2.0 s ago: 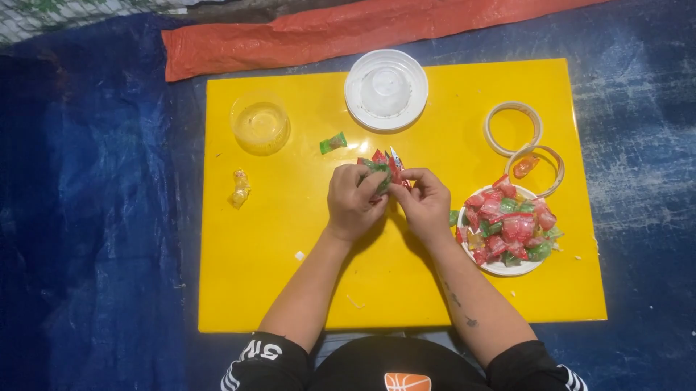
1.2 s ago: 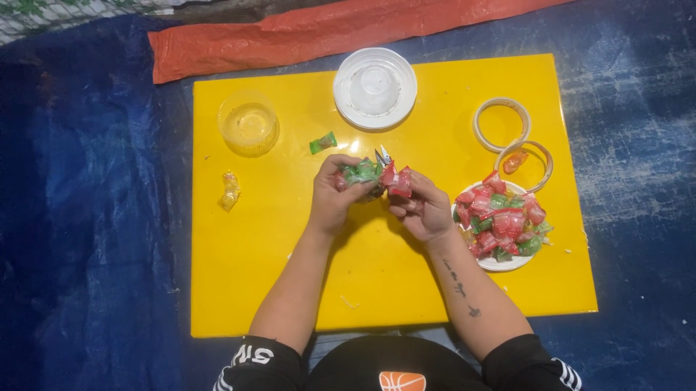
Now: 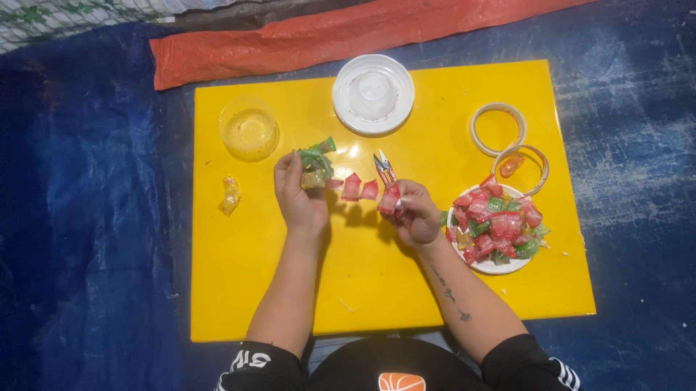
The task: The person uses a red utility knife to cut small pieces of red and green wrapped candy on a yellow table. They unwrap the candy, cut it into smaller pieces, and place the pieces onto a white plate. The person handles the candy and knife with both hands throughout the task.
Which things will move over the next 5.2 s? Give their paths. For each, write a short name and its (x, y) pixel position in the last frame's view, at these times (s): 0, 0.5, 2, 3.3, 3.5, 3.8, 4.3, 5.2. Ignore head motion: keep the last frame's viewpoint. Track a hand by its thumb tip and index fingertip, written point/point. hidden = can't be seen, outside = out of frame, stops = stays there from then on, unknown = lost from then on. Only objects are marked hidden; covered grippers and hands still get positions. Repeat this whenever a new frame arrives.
cluster of green and red wrapped candies: (314, 171) (316, 174) (329, 199) stops
strip of red wrapped candies: (368, 192) (401, 209) (388, 204) (377, 188) (381, 192) (385, 191) (387, 191) (360, 219)
left hand: (295, 152)/(292, 158) (318, 152)/(310, 146) (386, 198)/(392, 201) (372, 200)/(378, 198) (380, 204)/(388, 201) (383, 202)/(390, 200) (385, 204)/(392, 203) (370, 195)/(375, 186)
right hand: (402, 201)/(399, 203) (414, 193)/(406, 198) (393, 178)/(390, 179) (384, 193)/(379, 181) (380, 194)/(382, 178) (391, 183)/(388, 180) (395, 178)/(393, 177) (421, 162)/(404, 174)

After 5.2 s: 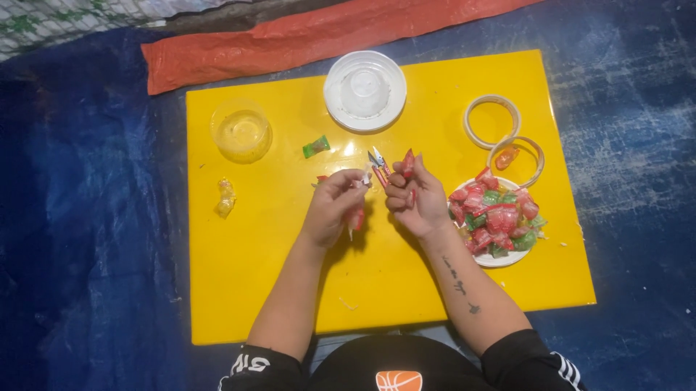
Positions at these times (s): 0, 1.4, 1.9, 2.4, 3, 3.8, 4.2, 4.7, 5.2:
strip of red wrapped candies: (356, 215) (367, 177) (379, 177) (378, 176) (373, 192) (369, 186) (369, 189) (368, 181) (357, 184)
red wrapped candy: (408, 166) (392, 226) stops
left hand: (365, 190)/(369, 181) (365, 184)/(370, 171) (378, 197)/(378, 169) (370, 174)/(376, 166) (366, 179)/(375, 176) (378, 203)/(374, 186) (379, 210)/(375, 192) (366, 206)/(363, 192) (352, 191)/(358, 165)
right hand: (416, 155)/(398, 168) (393, 174)/(387, 169) (391, 175)/(387, 175) (374, 187)/(375, 189) (379, 180)/(381, 188) (380, 188)/(380, 193) (383, 190)/(384, 199) (387, 187)/(385, 192) (377, 189)/(383, 184)

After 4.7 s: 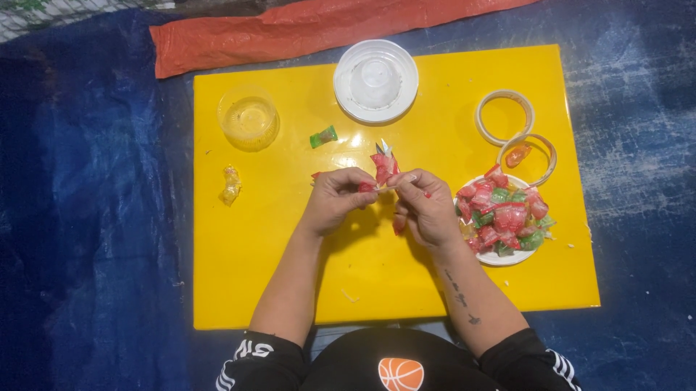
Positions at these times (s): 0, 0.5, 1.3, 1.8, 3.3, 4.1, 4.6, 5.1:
strip of red wrapped candies: (381, 174) (369, 177) (404, 184) (383, 186) (371, 168) (374, 167) (378, 172) (381, 177)
red wrapped candy: hidden hidden (430, 180) (522, 187) hidden hidden hidden hidden
left hand: (378, 199)/(375, 186) (364, 183)/(371, 158) (406, 199)/(390, 154) (403, 183)/(399, 176) (357, 159)/(365, 156) (368, 163)/(371, 161) (378, 172)/(378, 167) (375, 173)/(376, 170)
right hand: (400, 181)/(398, 186) (390, 183)/(397, 178) (409, 172)/(406, 160) (498, 176)/(520, 164) (385, 170)/(383, 163) (381, 174)/(385, 155) (385, 173)/(384, 158) (390, 169)/(385, 162)

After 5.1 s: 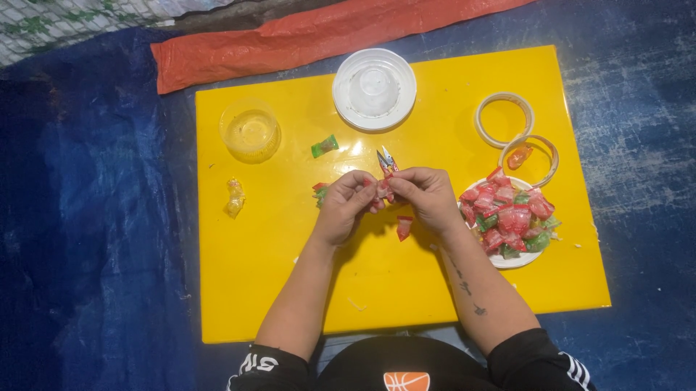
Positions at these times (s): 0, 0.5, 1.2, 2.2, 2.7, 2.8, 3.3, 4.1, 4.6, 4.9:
strip of red wrapped candies: (380, 191) (388, 189) (390, 178) (398, 172) (391, 174) (391, 174) (395, 176) (380, 182) (380, 188) (395, 176)
left hand: (373, 187)/(374, 184) (373, 188)/(376, 184) (395, 189)/(385, 192) (367, 183)/(375, 168) (383, 184)/(387, 183) (382, 182)/(385, 186) (392, 195)/(391, 207) (372, 184)/(376, 161) (381, 190)/(384, 169) (376, 181)/(361, 165)
right hand: (388, 184)/(383, 177) (403, 174)/(396, 171) (404, 167)/(397, 165) (412, 165)/(405, 160) (392, 184)/(390, 171) (397, 178)/(394, 167) (397, 175)/(396, 170) (403, 169)/(394, 161) (384, 187)/(378, 181) (402, 170)/(396, 171)

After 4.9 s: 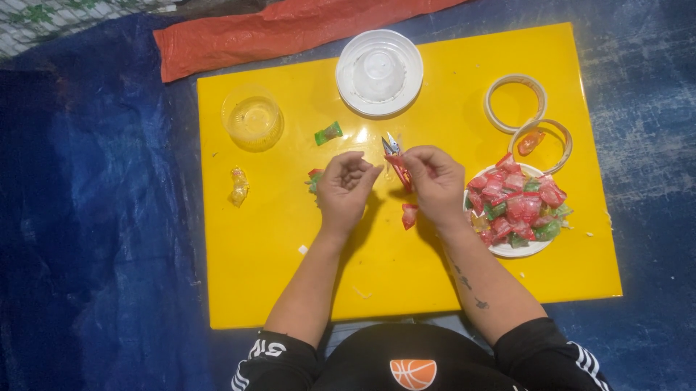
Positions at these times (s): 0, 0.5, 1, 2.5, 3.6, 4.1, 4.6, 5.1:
strip of red wrapped candies: (398, 165) (398, 160) (380, 168) (381, 191) (377, 173) (368, 167) (359, 161) (363, 173)
left hand: (379, 170)/(363, 154) (390, 178)/(384, 164) (380, 166)/(382, 154) (374, 179)/(383, 174) (377, 173)/(380, 164) (344, 161)/(345, 155) (352, 162)/(360, 152) (362, 167)/(365, 161)
right hand: (405, 158)/(398, 159) (409, 159)/(405, 158) (386, 168)/(383, 172) (432, 177)/(433, 191) (381, 174)/(382, 175) (376, 181)/(375, 187) (399, 166)/(383, 170) (413, 182)/(411, 180)

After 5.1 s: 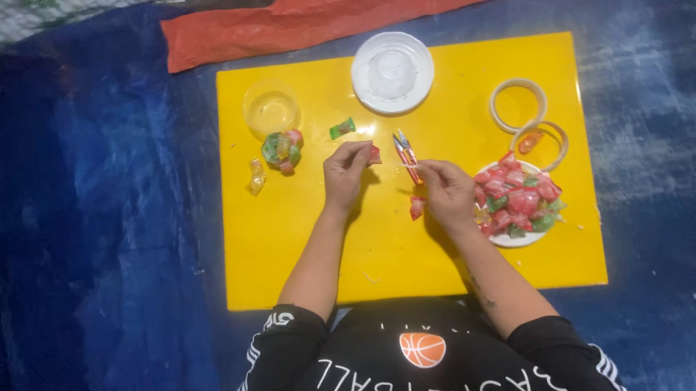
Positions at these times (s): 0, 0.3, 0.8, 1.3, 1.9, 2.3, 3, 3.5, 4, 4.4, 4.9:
cluster of green and red wrapped candies: (283, 151) (283, 151) (283, 151) (283, 151) (283, 151) (283, 151) (283, 151) (283, 151) (283, 151) (291, 142) (276, 135)
strip of red wrapped candies: (372, 155) (382, 164) (391, 168) (400, 170) (422, 188) (411, 179) (435, 216) hidden hidden hidden hidden
left hand: (370, 149)/(374, 143) (381, 154)/(385, 153) (388, 155)/(391, 154) (403, 167)/(402, 154) (427, 193)/(425, 176) (415, 182)/(413, 159) (437, 225)/(442, 212) (421, 204)/(426, 192) (382, 169)/(387, 171) (327, 149)/(291, 126) (293, 133)/(267, 136)
right hand: (420, 165)/(417, 163) (466, 187)/(456, 201) (443, 246)/(437, 238) (431, 250)/(428, 245) (417, 236)/(414, 228) (410, 226)/(404, 212) (442, 203)/(432, 210) (542, 193)/(536, 176) (509, 209)/(545, 177) (494, 224)/(538, 177) (488, 240)/(570, 194)

